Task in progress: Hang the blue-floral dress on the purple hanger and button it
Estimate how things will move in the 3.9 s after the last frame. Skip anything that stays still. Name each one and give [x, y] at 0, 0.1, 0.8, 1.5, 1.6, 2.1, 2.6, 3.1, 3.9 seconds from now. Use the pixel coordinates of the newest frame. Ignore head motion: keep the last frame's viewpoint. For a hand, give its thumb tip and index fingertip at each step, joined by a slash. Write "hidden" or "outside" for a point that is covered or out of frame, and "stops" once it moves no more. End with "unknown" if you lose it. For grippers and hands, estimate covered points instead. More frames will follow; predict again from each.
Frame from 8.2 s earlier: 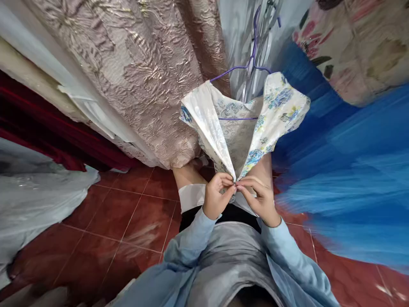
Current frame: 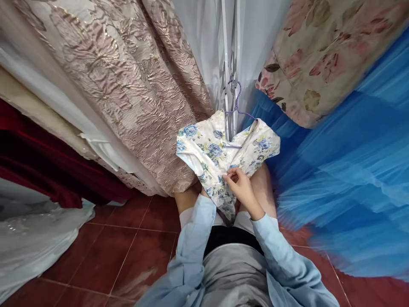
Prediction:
blue-floral white dress: [225, 159] [225, 160] [234, 155] [231, 153] [231, 152] [235, 155] [236, 155] [235, 155] [244, 156]
right hand: [225, 175]/[228, 174] [226, 173]/[228, 173] [229, 179]/[232, 186] [232, 125]/[236, 133] [234, 116]/[237, 124] [237, 127]/[239, 136] [225, 146]/[229, 152] [215, 150]/[213, 150] [222, 149]/[217, 150]

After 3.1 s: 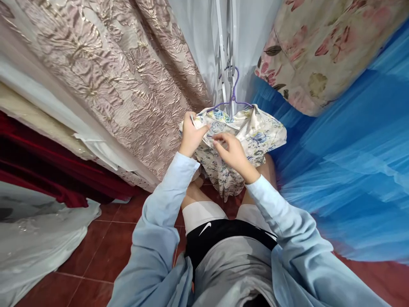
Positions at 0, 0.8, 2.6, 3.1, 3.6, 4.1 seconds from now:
blue-floral white dress: [235, 148] [245, 149] [244, 189] [246, 163] [239, 152] [236, 144]
left hand: [209, 119]/[197, 118] [206, 150]/[204, 151] [226, 192]/[217, 191] [218, 174]/[214, 178] [197, 153]/[198, 151] [195, 128]/[196, 120]
right hand: [214, 145]/[212, 145] [222, 143]/[217, 144] [264, 200]/[271, 192] [266, 129]/[280, 130] [252, 117]/[253, 118] [253, 116]/[255, 119]

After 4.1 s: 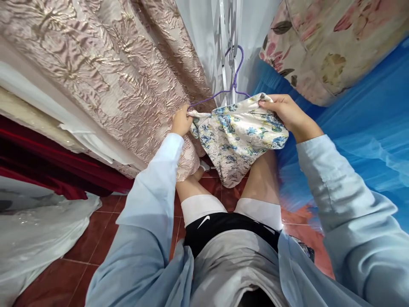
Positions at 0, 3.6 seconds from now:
blue-floral white dress: [236, 136] [224, 149]
left hand: [192, 118]/[193, 109] [202, 168]/[205, 164]
right hand: [257, 105]/[259, 108] [231, 163]/[236, 177]

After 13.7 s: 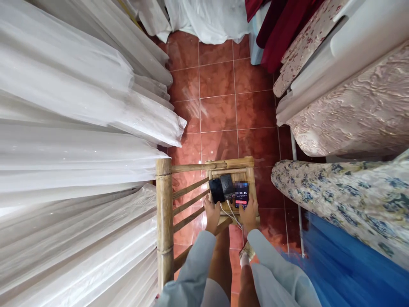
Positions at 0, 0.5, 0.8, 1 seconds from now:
left hand: [217, 202]/[209, 195] [225, 212]/[219, 197] unknown
right hand: [242, 203]/[249, 194] [252, 214]/[260, 210] stops

